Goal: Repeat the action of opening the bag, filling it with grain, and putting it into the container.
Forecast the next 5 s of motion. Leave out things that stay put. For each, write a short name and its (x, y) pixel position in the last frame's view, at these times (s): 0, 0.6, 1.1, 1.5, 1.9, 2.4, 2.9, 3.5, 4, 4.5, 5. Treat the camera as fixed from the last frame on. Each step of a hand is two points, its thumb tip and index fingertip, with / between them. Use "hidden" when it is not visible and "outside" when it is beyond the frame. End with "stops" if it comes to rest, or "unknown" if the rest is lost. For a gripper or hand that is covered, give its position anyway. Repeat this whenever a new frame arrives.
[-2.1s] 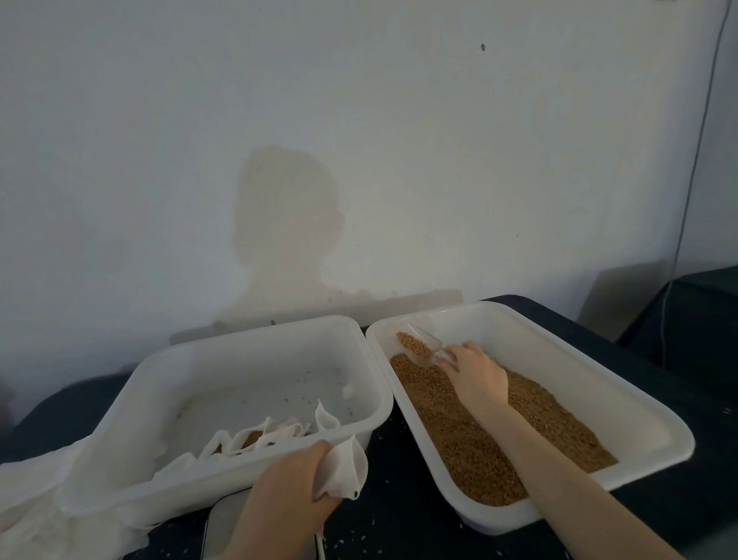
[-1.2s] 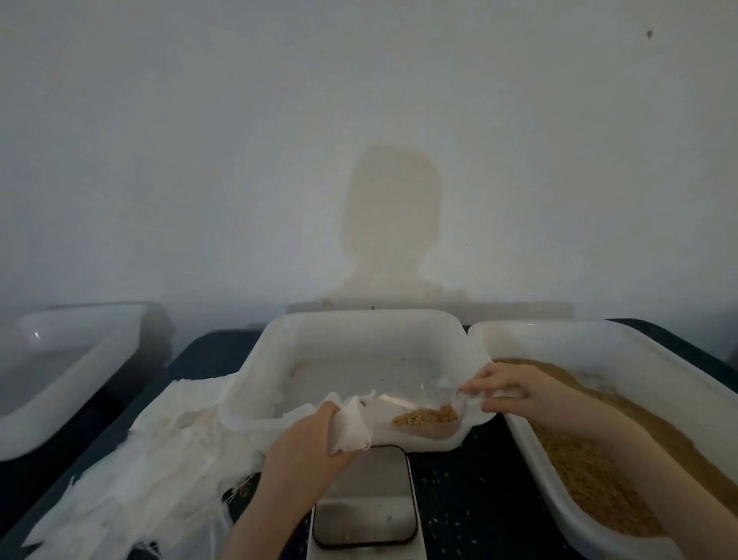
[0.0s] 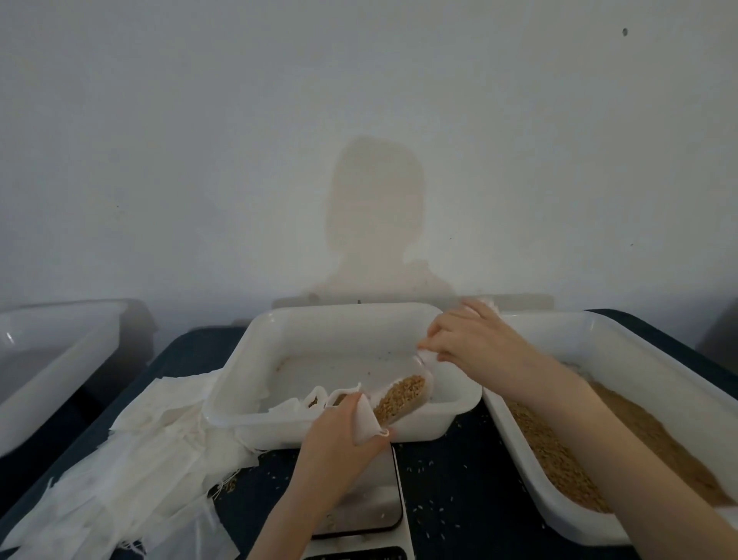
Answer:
clear plastic scoop: (404, 393) (398, 374) (438, 392) (527, 377) (533, 417) (529, 416) (523, 419) stops
white drawstring bag: (364, 420) (374, 419) (379, 422) (370, 456) (355, 469) (347, 464) (343, 465) (343, 465) (340, 463) (371, 346) (392, 391)
left hand: (391, 425)/(368, 388) (399, 416)/(371, 393) (404, 422)/(390, 406) (378, 451)/(379, 446) (341, 466)/(350, 445) (359, 475)/(354, 450) (291, 454)/(302, 449) (283, 464)/(294, 462) (288, 467)/(298, 466) stops
right hand: (434, 347)/(406, 338) (446, 335)/(410, 345) (485, 378)/(459, 360) (571, 393)/(557, 382) (561, 425)/(579, 436) (561, 419)/(570, 426) (405, 453)/(405, 460) (406, 467)/(401, 459) (329, 449)/(321, 443) (377, 327)/(368, 323) (394, 381)/(389, 387)

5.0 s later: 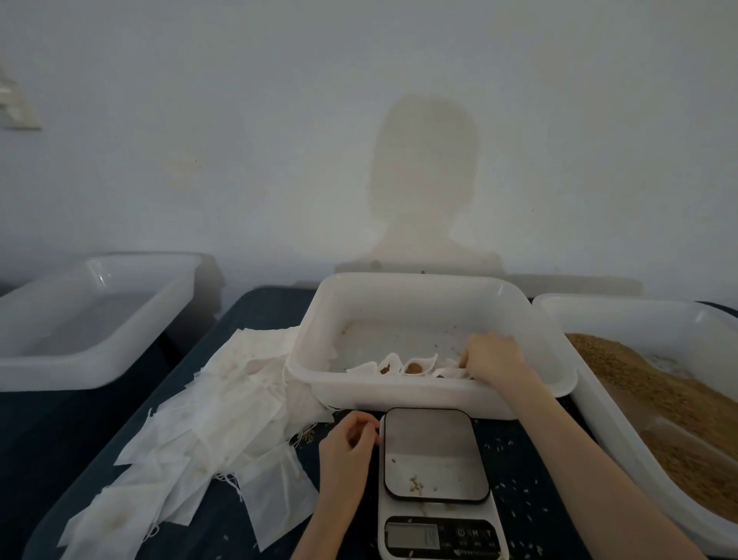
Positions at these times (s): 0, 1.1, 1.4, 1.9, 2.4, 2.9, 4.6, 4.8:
clear plastic scoop: (637, 413) (637, 413) (637, 413) (637, 413) (637, 413) (637, 413) (648, 400) (638, 389)
white drawstring bag: (274, 492) (299, 478) (322, 465) (345, 475) (391, 462) (422, 472) (527, 425) (533, 432)
left hand: (371, 427)/(381, 430) (296, 425)/(295, 431) (337, 450)/(325, 436) (357, 456)/(347, 448) (396, 411)/(396, 419) (443, 414)/(441, 415) (542, 446)/(530, 436) (540, 451)/(535, 436)
right hand: (472, 355)/(464, 361) (344, 416)/(330, 410) (330, 398)/(323, 426) (354, 431)/(361, 441) (407, 406)/(395, 429) (438, 428)/(443, 439) (673, 395)/(699, 408) unknown

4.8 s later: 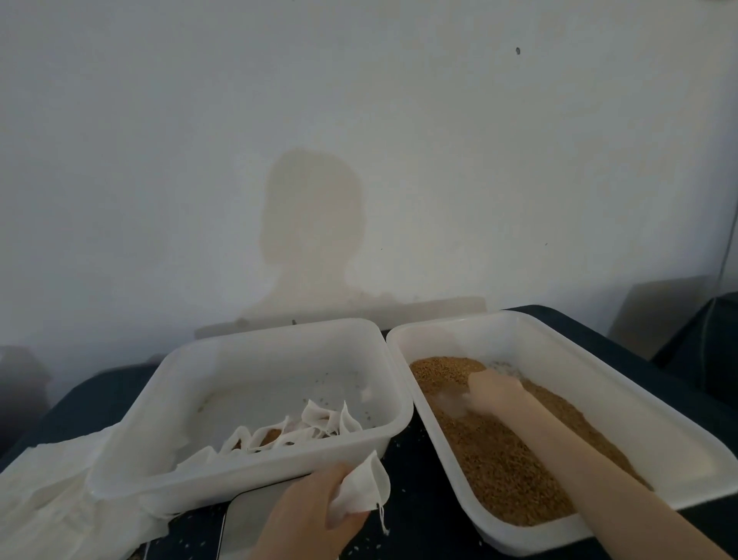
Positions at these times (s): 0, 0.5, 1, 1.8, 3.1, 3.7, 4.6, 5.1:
clear plastic scoop: (464, 407) (453, 387) (437, 379) (421, 334) (313, 438) (294, 423) (350, 375) (452, 406)
white drawstring bag: (361, 487) (348, 487) (349, 491) (308, 468) (278, 464) (285, 462) (292, 460) (308, 503)
left hand: (371, 504)/(366, 489) (357, 506)/(355, 484) (358, 504)/(359, 474) (315, 478)/(314, 454) (297, 482)/(279, 426) (310, 477)/(291, 462) (289, 441)/(287, 432) (295, 510)/(293, 512)

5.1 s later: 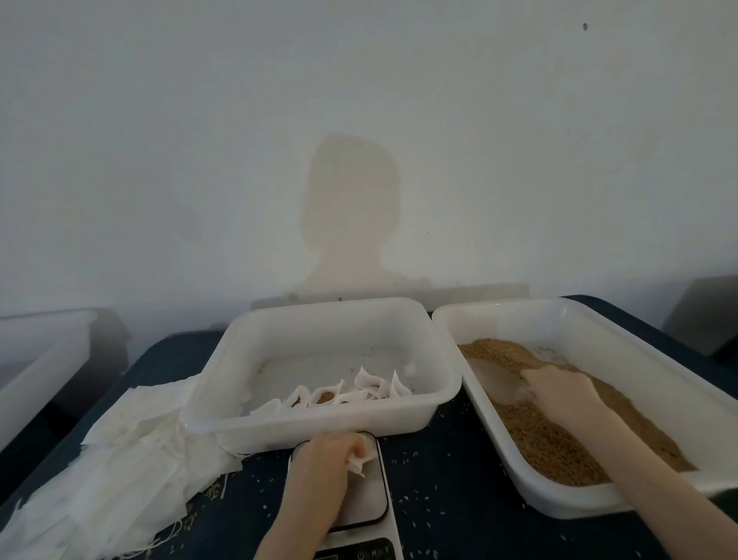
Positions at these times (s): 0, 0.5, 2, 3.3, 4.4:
clear plastic scoop: (498, 382) hidden (493, 398) stops
white drawstring bag: (360, 458) (345, 464) (341, 468) (341, 468) (332, 398)
left hand: (352, 460)/(350, 462) (316, 461)/(329, 449) (266, 470)/(276, 464) stops
right hand: (538, 388)/(527, 383) (453, 370)/(448, 358) (404, 446)/(398, 459) (404, 446)/(398, 457) (331, 369)/(323, 379)

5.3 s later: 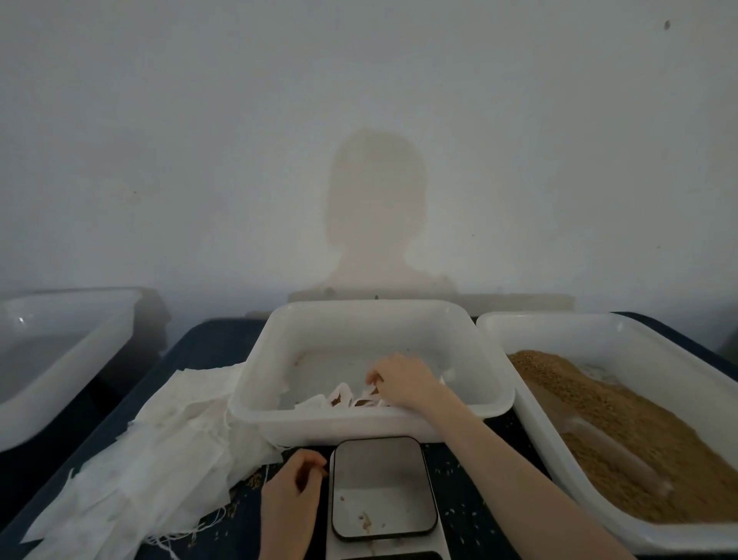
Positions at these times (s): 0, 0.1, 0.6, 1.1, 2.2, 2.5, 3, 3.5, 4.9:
white drawstring bag: hidden hidden (183, 464) (171, 465) (278, 464) (299, 465) (327, 463) (343, 446) (349, 439)
left hand: (318, 471)/(327, 468) (316, 469)/(326, 465) (238, 486)/(233, 463) (186, 522)/(187, 491) (284, 442)/(296, 428) (287, 442)/(310, 434) (318, 425)/(318, 412) (371, 453)/(356, 419) (361, 457)/(344, 408)
right hand: (378, 378)/(366, 381) (378, 365)/(364, 369) (308, 420)/(291, 437) (289, 465)/(267, 484) (296, 430)/(283, 423) (324, 423)/(311, 402) (335, 433)/(358, 443) (351, 422)/(356, 452) (371, 434)/(365, 441)

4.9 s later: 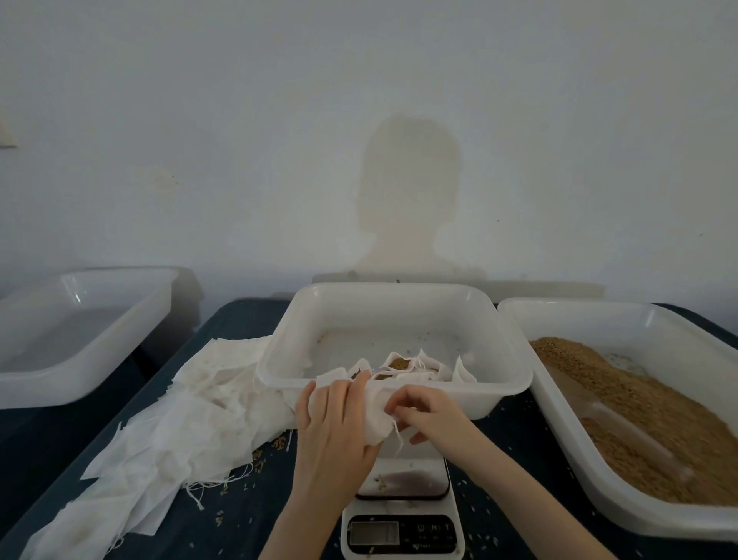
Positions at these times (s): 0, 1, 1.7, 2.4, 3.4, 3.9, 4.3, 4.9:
clear plastic scoop: (573, 396) (573, 396) (573, 396) (576, 392) (551, 344) (599, 365) (586, 360) (574, 356)
white drawstring bag: (367, 406) (393, 413) (422, 418) (492, 406) (483, 413) (482, 416) (487, 418) (477, 413)
left hand: (378, 425)/(363, 378) (412, 428)/(391, 389) (438, 431)/(422, 394) (506, 419)/(491, 382) (494, 429)/(475, 401) (493, 432)/(471, 402) (503, 435)/(480, 403) (488, 428)/(466, 402)
right hand: (388, 404)/(382, 410) (400, 410)/(398, 419) (429, 410)/(421, 417) (602, 418)/(619, 426) (579, 364)/(571, 365) (636, 381)/(638, 382) (618, 384)/(609, 374) (606, 357)/(607, 368)

